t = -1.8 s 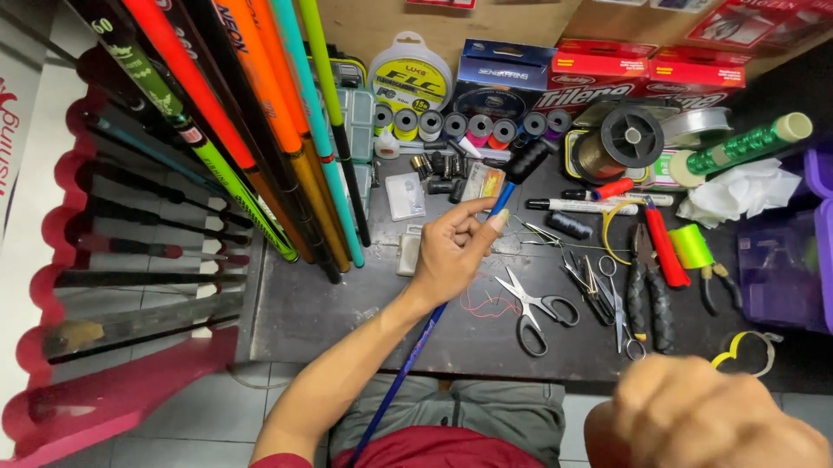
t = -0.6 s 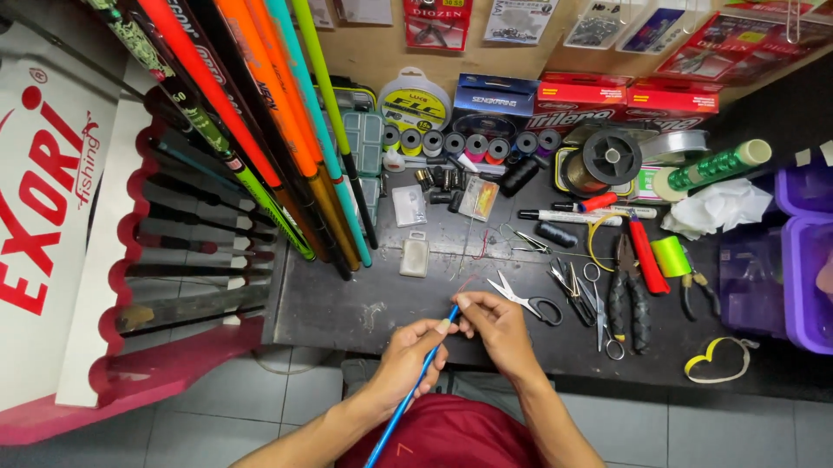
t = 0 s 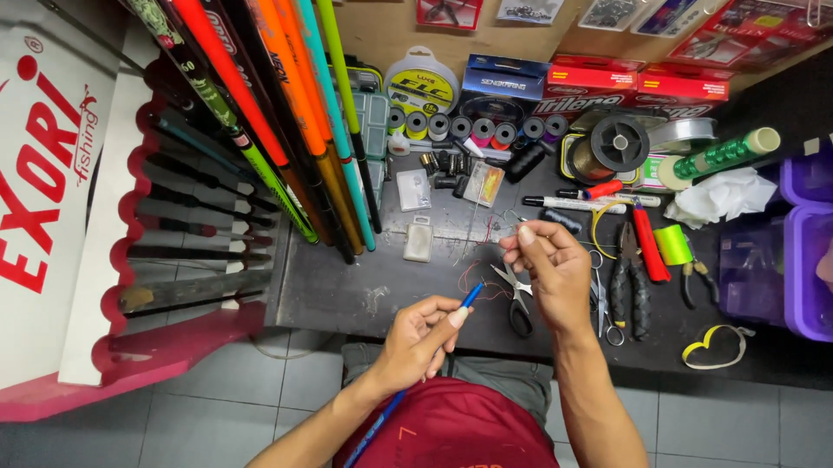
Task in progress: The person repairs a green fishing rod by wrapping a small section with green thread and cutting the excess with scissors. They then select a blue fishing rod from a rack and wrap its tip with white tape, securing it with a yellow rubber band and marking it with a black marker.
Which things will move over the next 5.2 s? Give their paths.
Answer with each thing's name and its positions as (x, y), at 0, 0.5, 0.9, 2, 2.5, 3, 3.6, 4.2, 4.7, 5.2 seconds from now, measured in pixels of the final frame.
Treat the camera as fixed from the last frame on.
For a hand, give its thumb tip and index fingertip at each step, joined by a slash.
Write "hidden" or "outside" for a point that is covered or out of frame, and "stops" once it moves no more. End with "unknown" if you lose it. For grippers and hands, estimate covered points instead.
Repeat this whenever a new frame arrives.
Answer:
blue telescopic fishing rod: (405, 387) (399, 372) (375, 372) (331, 388) (370, 346) (389, 323) (400, 280) (401, 274) (397, 280) (396, 283)
left hand: (461, 314)/(472, 317) (440, 334)/(444, 330) (378, 374)/(386, 366) (334, 402)/(324, 402) (362, 363)/(362, 362) (505, 178)/(524, 193) (514, 137)/(513, 162) (502, 129)/(495, 183) (497, 148)/(502, 156) (487, 148)/(493, 145)
right hand: (522, 236)/(518, 231) (512, 235)/(511, 216) (538, 211)/(534, 207) (515, 171)/(523, 165) (504, 181)/(516, 169) (522, 164)/(534, 158) (507, 159)/(516, 157) (494, 162)/(504, 161) (495, 166)/(502, 162) (503, 157)/(509, 155)

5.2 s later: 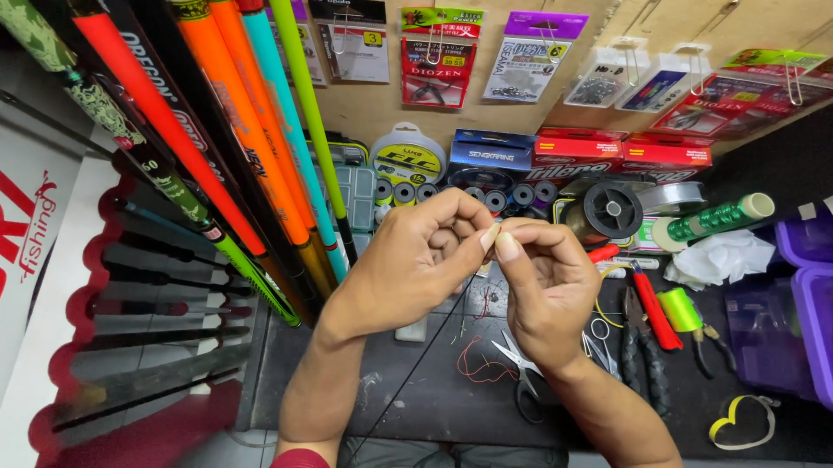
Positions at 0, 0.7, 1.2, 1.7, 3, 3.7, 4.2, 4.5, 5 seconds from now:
left hand: (490, 238)/(495, 232) (486, 243)/(495, 234) (483, 243)/(495, 235) (483, 241)/(496, 229) (479, 235)/(493, 221) (490, 238)/(497, 221) (486, 225)/(496, 222) (477, 208)/(482, 213) (488, 203)/(492, 206)
right hand: (506, 241)/(511, 238) (503, 234)/(530, 217) (501, 233)/(537, 225) (501, 234)/(533, 226) (500, 234)/(529, 233) (493, 247)/(529, 239) (493, 243)/(530, 234) (484, 250)/(524, 238) (489, 259)/(539, 256)

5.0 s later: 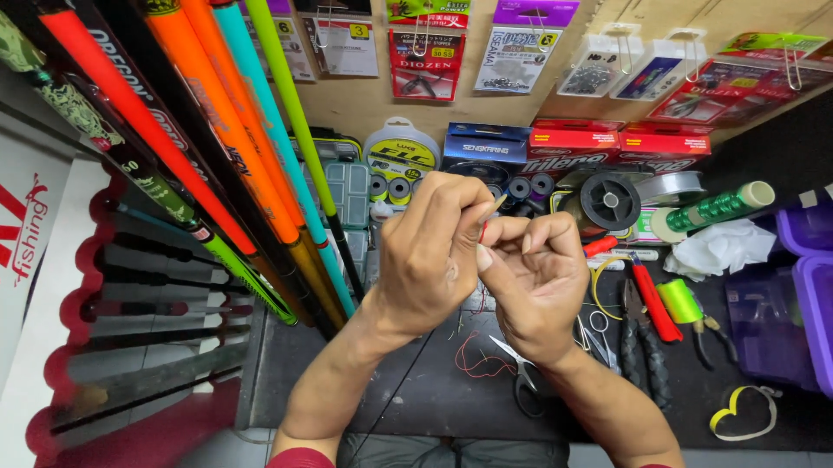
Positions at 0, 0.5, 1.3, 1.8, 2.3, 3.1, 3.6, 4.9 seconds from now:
blue telescopic fishing rod: (392, 396) (382, 416) outside outside outside (395, 436) (424, 406) (425, 392)
thin yellow tape roll: (613, 289) (613, 289) (613, 289) (613, 289) (613, 289) (613, 289) (613, 289) (725, 258)
left hand: (476, 199)/(480, 201) (474, 247)/(461, 209) outside unknown
right hand: (480, 255)/(531, 252) (478, 261)/(500, 224) (489, 353)/(495, 331) (471, 418)/(475, 399) (441, 359)/(441, 348) (527, 357)/(520, 336) (637, 322)/(640, 313) (749, 289)/(744, 289)

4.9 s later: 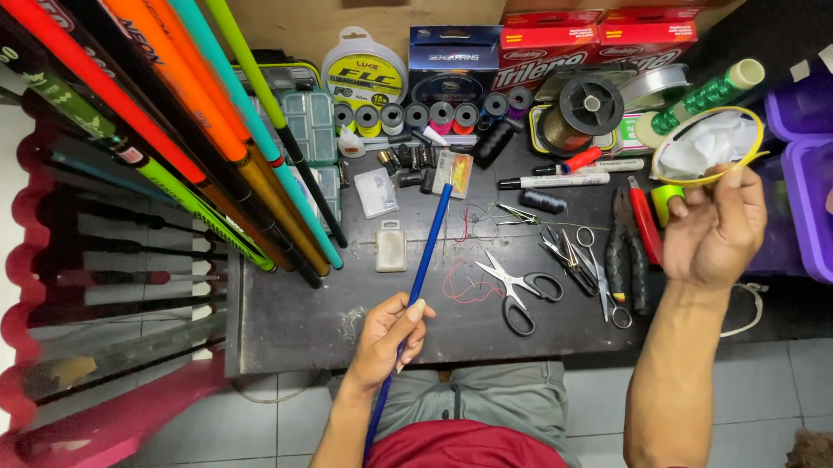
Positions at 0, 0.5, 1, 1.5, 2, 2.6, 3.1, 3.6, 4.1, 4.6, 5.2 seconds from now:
blue telescopic fishing rod: (407, 319) (421, 317) (402, 313) (400, 275) (435, 199) (449, 183) (442, 193) (440, 195) (438, 195) (402, 194) (409, 218)
thin yellow tape roll: (707, 146) (607, 135) (500, 107) (578, 13) (594, 65) (573, 38) (575, 30) (571, 37) (570, 33) (596, 49) (581, 63)
left hand: (421, 306)/(430, 320) (429, 308)/(444, 294) (418, 285)/(423, 241) (488, 160)/(488, 132) (510, 118)/(496, 94) (510, 124)/(493, 81) (510, 121)/(503, 79) (509, 119)/(505, 78) (506, 119)/(503, 76) (479, 115)/(464, 63) (463, 125)/(486, 80)
right hand: (731, 173)/(727, 175) (672, 155)/(623, 144) (455, 167)/(521, 148) (618, 62)/(587, 114) (616, 119)/(608, 106) (565, 118)/(553, 110) (563, 111)/(552, 104) (559, 116)/(552, 108) (554, 109)/(543, 105) (599, 119)/(598, 139) (578, 94)/(582, 110)

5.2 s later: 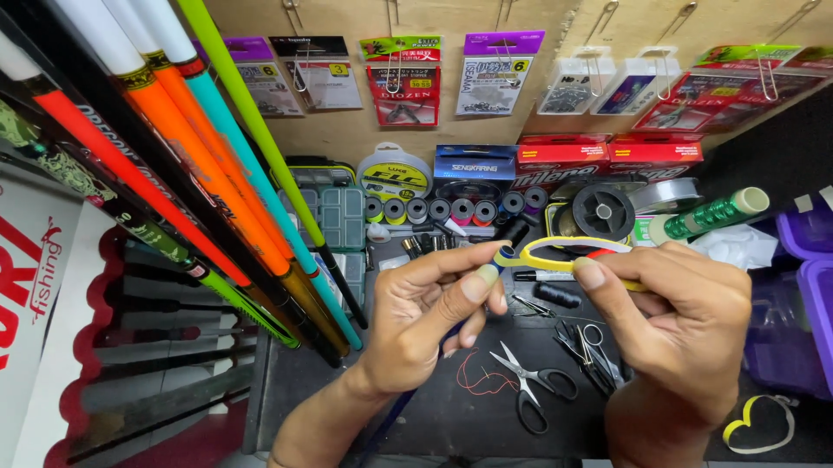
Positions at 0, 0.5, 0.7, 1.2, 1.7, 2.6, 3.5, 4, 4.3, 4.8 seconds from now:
blue telescopic fishing rod: (428, 364) (432, 368) (437, 369) (429, 375) (414, 391) (404, 408) (396, 407) (388, 405) (393, 415) (411, 382)
thin yellow tape roll: (579, 261) (579, 265) (579, 267) (566, 265) (556, 264) (516, 341) (502, 341) (497, 338) (515, 328) (527, 304)
black thread snips: (583, 361) (583, 361) (583, 361) (583, 361) (583, 361) (583, 361) (632, 386) (632, 355) (704, 302) (596, 230)
left hand: (479, 285)/(501, 244) (503, 300)/(504, 286) (501, 297)/(525, 290) (499, 285)/(507, 307) (515, 287)/(505, 278) (502, 319)/(494, 309) (485, 316)/(483, 309) (488, 321)/(484, 307) (508, 320)/(507, 298) (518, 297)/(511, 289)
right hand: (581, 259)/(586, 269) (573, 265)/(577, 278) (570, 265)/(571, 265) (553, 268)/(549, 261) (584, 226)/(542, 250) (587, 377)/(601, 356) (622, 392)/(632, 363) (624, 372)/(636, 347) (699, 317)/(709, 267) (568, 238)/(589, 205)

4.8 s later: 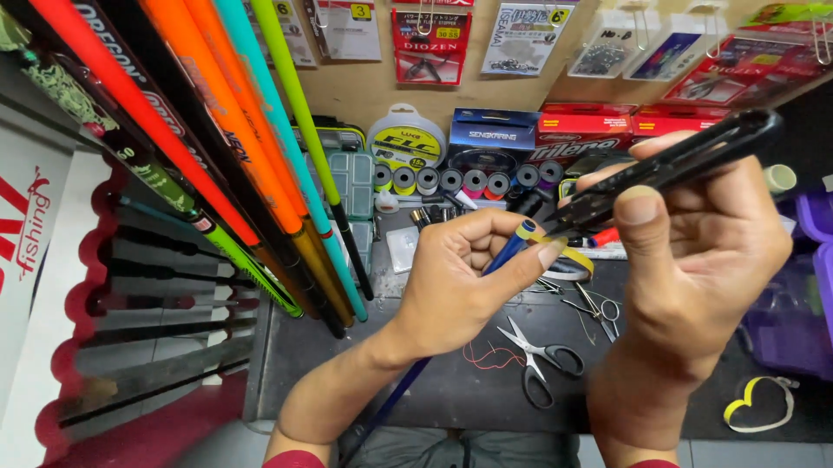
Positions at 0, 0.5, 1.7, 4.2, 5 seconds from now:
blue telescopic fishing rod: (435, 342) (444, 330) (439, 349) (425, 432) outside
thin yellow tape roll: (562, 263) (566, 245) (576, 273) (598, 338) (598, 338)
black thread snips: (661, 173) (630, 162) (644, 291) (582, 377) (582, 377)
left hand: (553, 255)/(544, 248) (558, 240)/(550, 234) (559, 267)/(555, 236) (484, 318)/(510, 329) (468, 421)/(472, 438)
right hand: (628, 183)/(643, 154) (593, 179)/(615, 149) (579, 276)/(573, 272) unknown

